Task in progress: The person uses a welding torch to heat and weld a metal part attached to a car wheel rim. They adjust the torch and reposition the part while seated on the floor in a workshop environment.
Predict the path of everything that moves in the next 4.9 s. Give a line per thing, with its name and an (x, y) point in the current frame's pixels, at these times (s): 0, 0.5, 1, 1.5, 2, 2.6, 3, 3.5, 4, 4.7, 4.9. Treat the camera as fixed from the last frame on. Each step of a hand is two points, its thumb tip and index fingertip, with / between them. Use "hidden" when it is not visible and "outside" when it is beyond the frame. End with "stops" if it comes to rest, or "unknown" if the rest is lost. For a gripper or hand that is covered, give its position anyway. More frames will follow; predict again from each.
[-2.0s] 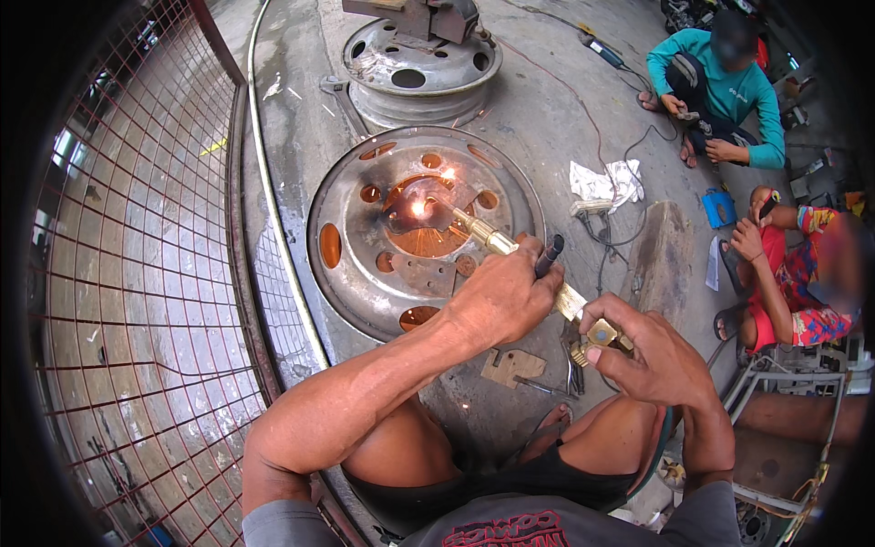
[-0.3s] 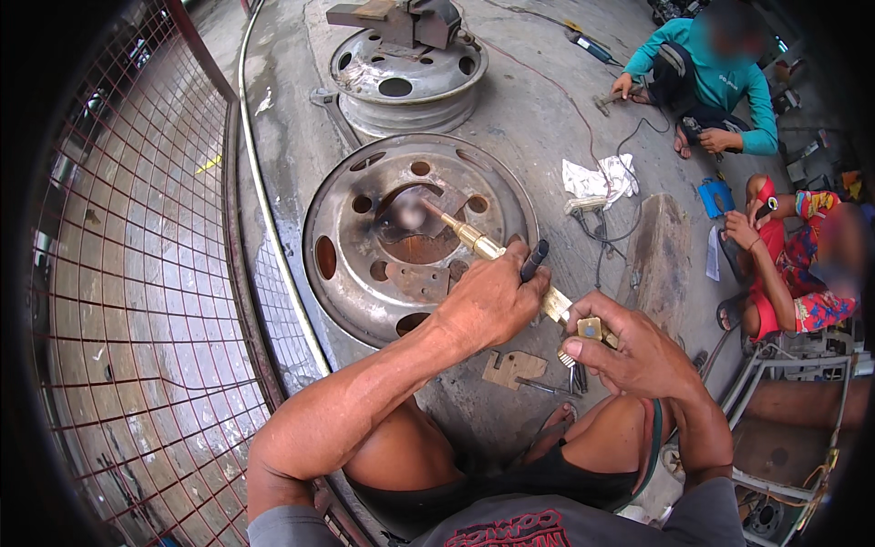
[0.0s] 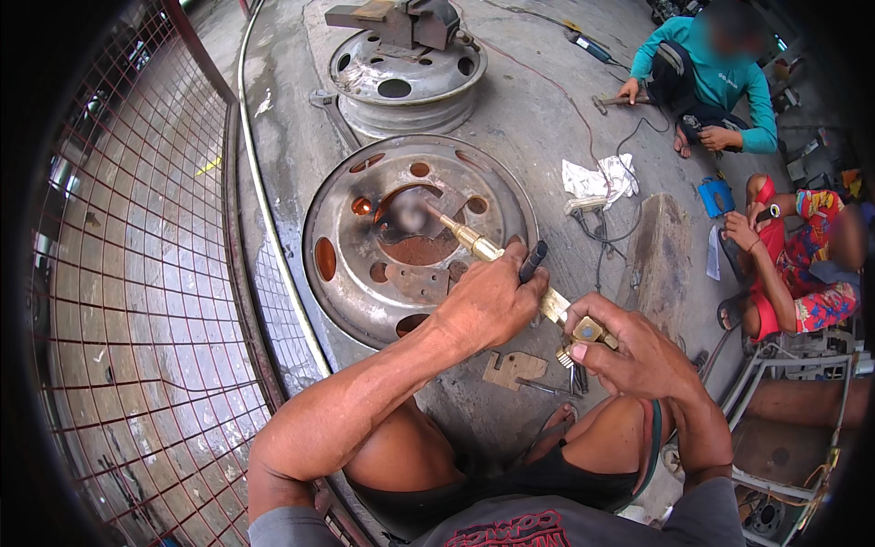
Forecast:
brass welding torch: (526, 278) (576, 250) (714, 293) (703, 339) (636, 338) (609, 355) (603, 357) (596, 363) stops
black lighter: (532, 260) (537, 271) (584, 307) (639, 262) (635, 536) hidden hidden hidden hidden (610, 545) (611, 515)
left hand: (541, 275)/(515, 269) (598, 263)/(573, 217) (648, 312)/(612, 283) (692, 265)/(638, 234) (676, 507)/(658, 483) outside outside outside outside outside (637, 543)/(607, 544)
right hand: (573, 350)/(573, 332) (620, 330)/(624, 302) (688, 365)/(700, 337) (704, 361)/(684, 358) (634, 381)/(630, 350) (603, 398)/(595, 396) (592, 412)/(602, 396) (613, 443)/(623, 426) (633, 451)/(637, 428) (567, 439)/(578, 422) (565, 388)/(582, 364)

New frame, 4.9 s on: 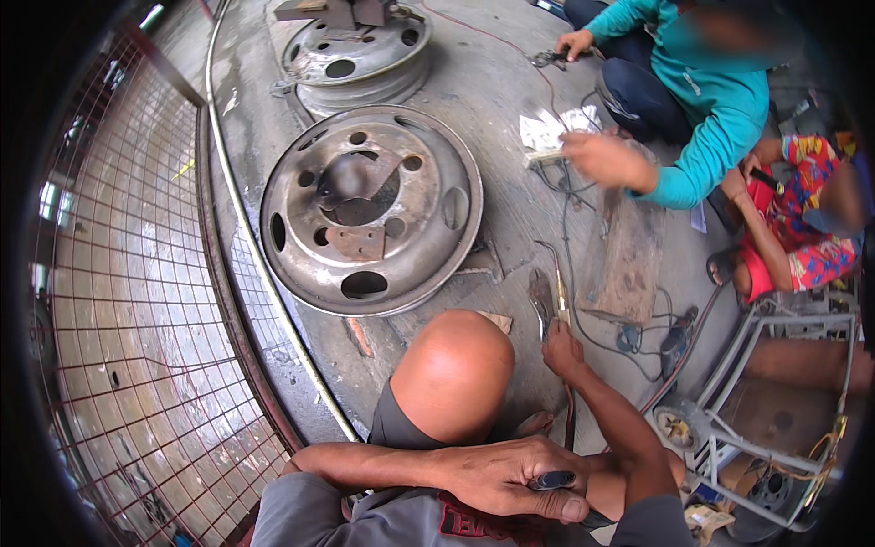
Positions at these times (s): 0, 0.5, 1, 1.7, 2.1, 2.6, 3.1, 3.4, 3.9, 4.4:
black lighter: (551, 480) (513, 462) (437, 303) (419, 259) (419, 245) (403, 232) (399, 229) (410, 226) (395, 265) (439, 392)
steel locking pliers: (541, 301) (523, 312) (570, 240) (408, 216) (411, 202) (395, 198) (409, 204) (410, 205) (436, 220) (440, 230)
metal plate part with round boss: (355, 176) (355, 176) (355, 176) (355, 176) (355, 176) (355, 176) (355, 176) (355, 176) (388, 168) (398, 170)
left hand: (578, 518)/(552, 516) (542, 493)/(519, 493) (473, 293)/(482, 308) (447, 251)/(459, 254) (444, 230)/(455, 228) (425, 215)/(439, 213) (398, 209)/(446, 208) (430, 205)/(451, 217) (427, 255)/(435, 244) (487, 357)/(471, 301)
right hand: (540, 348)/(556, 321) (516, 348)/(543, 335) (566, 253)/(555, 259) (417, 198)/(438, 238) (389, 154)/(427, 200) (354, 167)/(413, 194) (396, 204)/(418, 216) (405, 207)/(423, 229) (410, 239)/(412, 260) (430, 272)/(444, 276)

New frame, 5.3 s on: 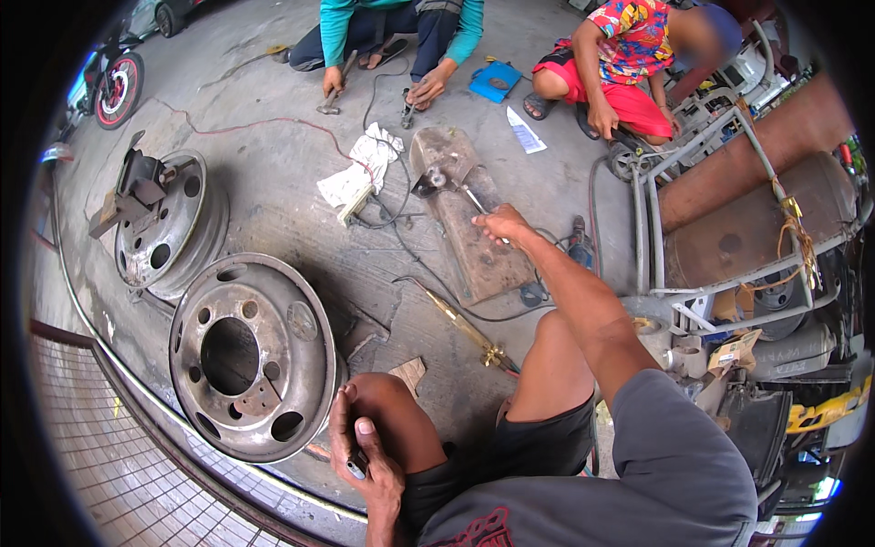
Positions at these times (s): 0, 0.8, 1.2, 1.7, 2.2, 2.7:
black lighter: (357, 465) (340, 464) (341, 471) (341, 481) (351, 483) (353, 503)
metal plate part with round boss: (439, 176) (456, 174) stops
left hand: (359, 420)/(338, 393) (344, 426)/(326, 398) (342, 430)/(324, 401) (343, 441)/(321, 411) (356, 441)/(333, 411) (356, 460)/(333, 426)
right hand: (473, 223)/(486, 223) (501, 221)/(515, 209) (482, 226)/(493, 214) (487, 215)/(497, 213) (482, 225)/(498, 221) (509, 260)/(530, 247)

